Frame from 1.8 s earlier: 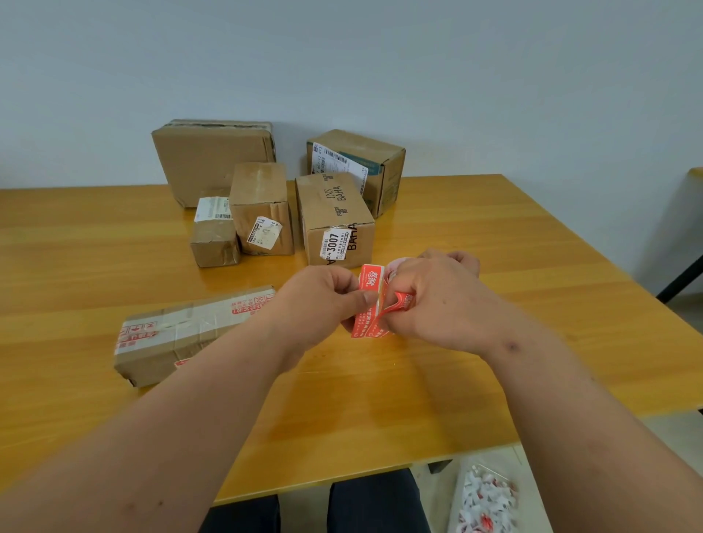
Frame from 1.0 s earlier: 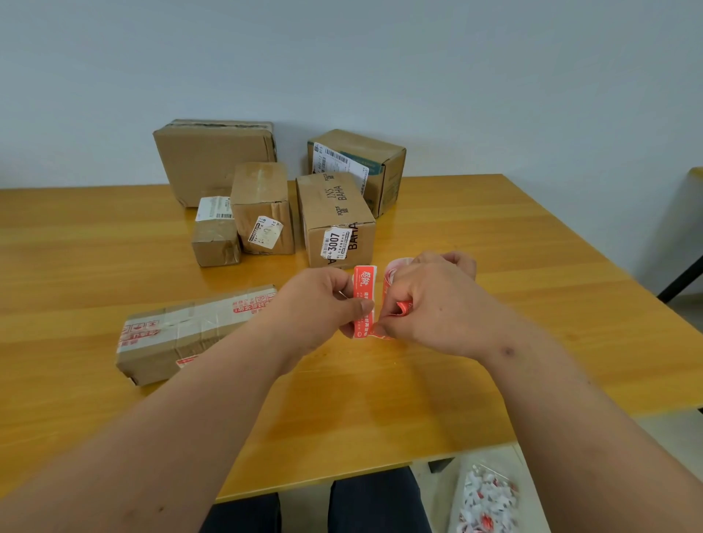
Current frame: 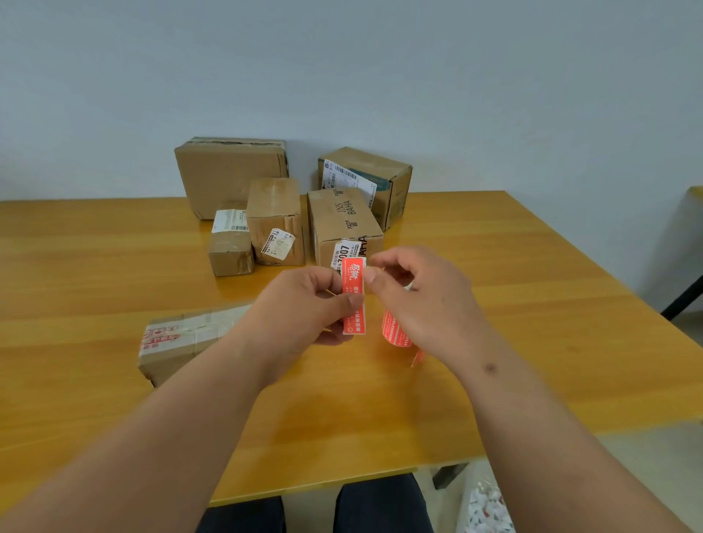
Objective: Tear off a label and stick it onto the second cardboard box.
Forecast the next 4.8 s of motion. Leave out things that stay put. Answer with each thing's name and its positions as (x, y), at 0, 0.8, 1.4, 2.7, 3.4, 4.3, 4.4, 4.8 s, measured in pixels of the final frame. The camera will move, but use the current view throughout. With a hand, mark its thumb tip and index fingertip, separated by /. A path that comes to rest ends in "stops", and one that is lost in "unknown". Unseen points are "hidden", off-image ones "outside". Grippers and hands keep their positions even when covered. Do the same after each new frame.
red label sticker: (354, 296) (311, 341) (306, 319) (278, 314) (211, 333) (217, 316) (216, 316) (209, 322)
left hand: (362, 297)/(360, 303) (309, 305)/(305, 310) (309, 307)/(313, 321) (241, 306)/(249, 315) (201, 326)/(204, 325) (208, 308)/(203, 305) (204, 310)/(202, 306) (194, 315)/(194, 313)
right hand: (362, 265)/(365, 269) (316, 297)/(310, 318) (310, 312)/(304, 321) (305, 264)/(282, 298) (236, 310)/(227, 301) (244, 291)/(231, 295) (243, 293)/(231, 296) (236, 295)/(228, 299)

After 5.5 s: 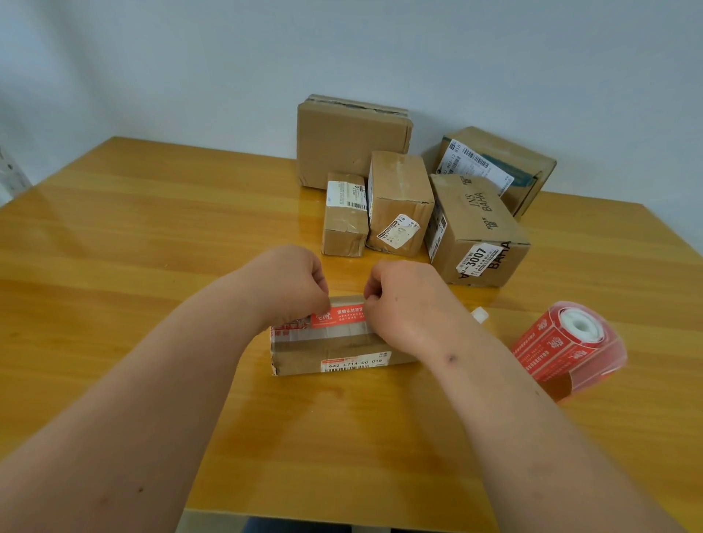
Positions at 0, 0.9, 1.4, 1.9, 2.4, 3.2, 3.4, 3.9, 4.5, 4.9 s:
long cardboard box with red-printed tape: (346, 337) (346, 337) (346, 337) (346, 337) (346, 337) (346, 337) (346, 337) (346, 337) (326, 328) (280, 230)
red label sticker: (341, 315) (347, 317) (353, 318) (353, 322) (352, 322) (352, 325) (352, 326) (352, 326) (322, 311) (281, 216)
left hand: (326, 305)/(328, 301) (349, 300)/(327, 292) (340, 313)/(326, 287) (336, 313)/(328, 288) (312, 300)/(315, 273) (337, 319)/(312, 270) (309, 321)/(312, 271) (306, 316)/(313, 273) (279, 332)/(291, 260) (274, 250)/(269, 230)
right hand: (374, 292)/(365, 295) (354, 296)/(376, 268) (369, 310)/(375, 283) (365, 316)/(374, 290) (386, 294)/(377, 299) (360, 319)/(372, 296) (381, 316)/(377, 294) (392, 314)/(379, 297) (340, 364)/(350, 292) (275, 254)/(300, 219)

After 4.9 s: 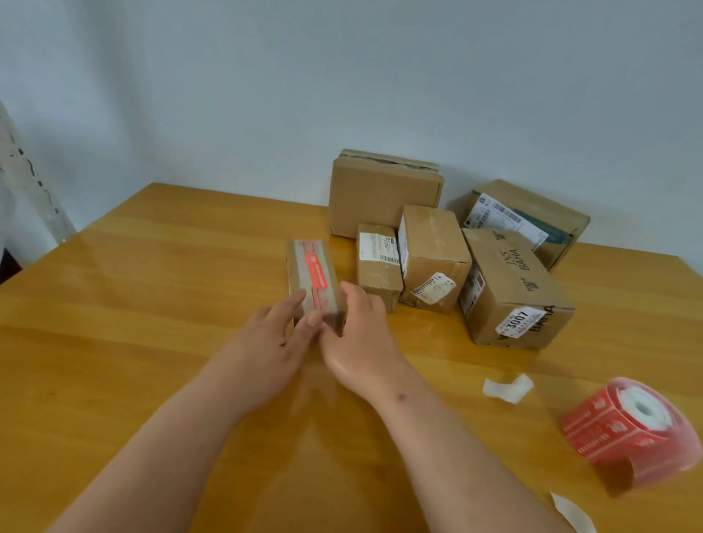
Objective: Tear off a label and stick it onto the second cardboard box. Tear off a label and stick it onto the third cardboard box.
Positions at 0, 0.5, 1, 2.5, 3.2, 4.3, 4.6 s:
long cardboard box with red-printed tape: (314, 284) (308, 245) stops
small cardboard box with white shipping label: (379, 264) (376, 268) (386, 377) (454, 462) stops
roll of red labels: (626, 429) (626, 429) (626, 429) (643, 439) (641, 443) (640, 437) (649, 441)
red label sticker: (316, 270) (312, 229) stops
red label sticker: hidden hidden hidden hidden (611, 472) (603, 439) (609, 444)
left hand: (316, 314)/(306, 287) (343, 305)/(350, 267) (398, 351)/(375, 286) (670, 462)/(672, 431) (633, 434)/(641, 464) (627, 417)/(616, 439) (642, 411)/(631, 433)
right hand: (315, 316)/(338, 278) (356, 319)/(362, 275) (426, 413)/(419, 387) (635, 456)/(666, 463) (624, 451)/(632, 454) (614, 444)/(621, 442) (611, 453)/(644, 461)

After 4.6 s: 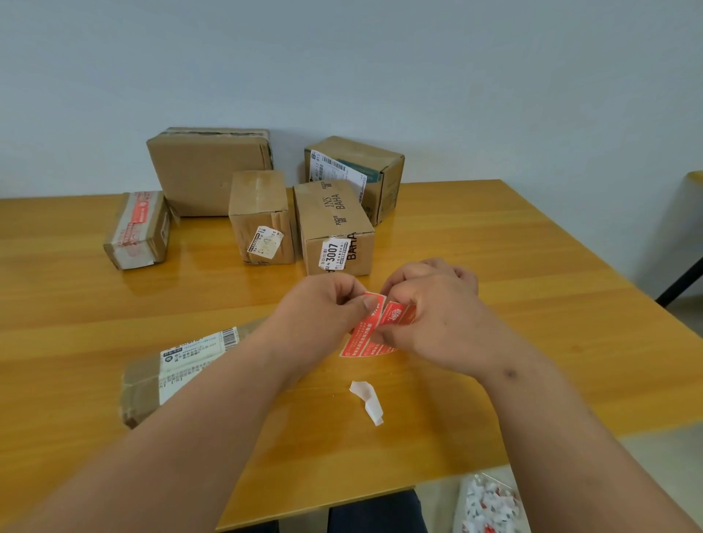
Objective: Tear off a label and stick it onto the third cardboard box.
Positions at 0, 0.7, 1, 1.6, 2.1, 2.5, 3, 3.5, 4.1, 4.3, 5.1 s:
roll of red labels: (402, 316) (403, 315) (403, 312) (403, 307) (402, 305) (399, 306) (401, 307) (388, 312) stops
red label sticker: (362, 325) (365, 318) (366, 317) (371, 314) (365, 311) (358, 307) (339, 286) (321, 279) (299, 300) (287, 307) (280, 312)
left hand: (379, 292)/(376, 312) (381, 301)/(369, 318) (377, 307)/(368, 318) (379, 302)/(374, 312) (378, 298)/(369, 310) (364, 317)/(363, 309) (348, 290)/(343, 283) (324, 286)/(325, 271) (285, 321)/(294, 321) (276, 320)/(284, 320) (267, 323)/(279, 318)
right hand: (368, 333)/(390, 331) (367, 326)/(384, 323) (366, 333)/(385, 325) (362, 337)/(384, 327) (359, 335)/(371, 330) (359, 336)/(372, 333) (366, 342)/(387, 334) (331, 303)/(338, 320) (287, 316)/(290, 334) (279, 319)/(278, 336) (274, 323)/(269, 335)

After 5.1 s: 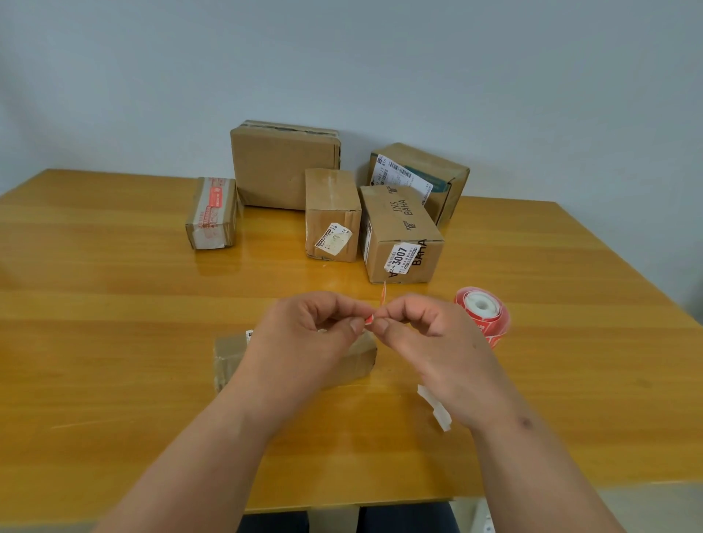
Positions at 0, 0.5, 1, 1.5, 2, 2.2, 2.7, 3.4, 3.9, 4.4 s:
red label sticker: (379, 308) (380, 310) (350, 300) (360, 288) (386, 296) (362, 295) (321, 313) (289, 328) (292, 326) (294, 338)
white strip of backing paper: hidden hidden (387, 325) (404, 339) (422, 354) (430, 360) hidden hidden hidden hidden
left hand: (364, 317)/(381, 314) (372, 318)/(373, 312) (319, 283)/(330, 298) (318, 272)/(329, 286) (340, 284)/(347, 292) (327, 285)/(347, 267) (312, 293)/(319, 305) (270, 312)/(273, 311) (281, 315)/(270, 330) (283, 328)/(270, 332)
right hand: (371, 318)/(366, 328) (370, 319)/(368, 333) (403, 330)/(405, 343) (460, 321)/(470, 336) (401, 272)/(377, 296) (386, 293)/(379, 291) (348, 293)/(340, 294) (306, 308)/(316, 286) (305, 305)/(306, 314) (310, 315)/(305, 322)

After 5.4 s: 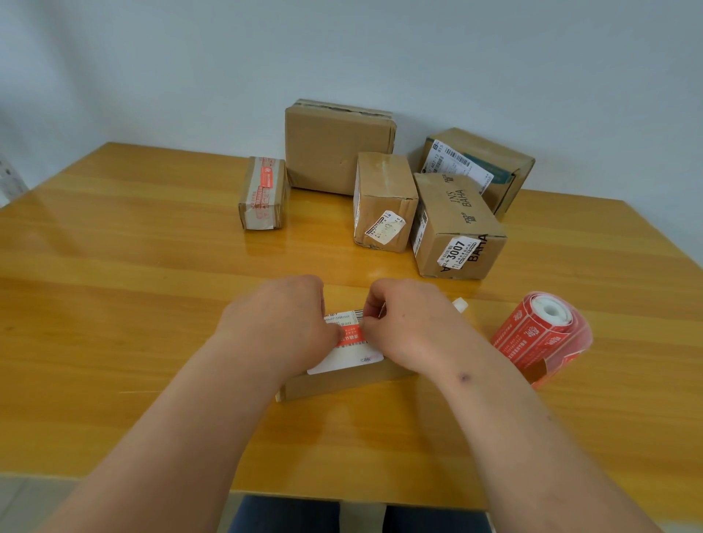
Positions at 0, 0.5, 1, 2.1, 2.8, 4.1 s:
left hand: (338, 323)/(318, 318) (342, 331)/(301, 316) (293, 317)/(298, 317) (313, 329)/(303, 317) (327, 329)/(305, 312) (296, 270)/(272, 311)
right hand: (366, 313)/(361, 317) (366, 310)/(362, 312) (387, 303)/(382, 284) (388, 314)/(384, 289) (367, 316)/(379, 292) (383, 304)/(404, 299)

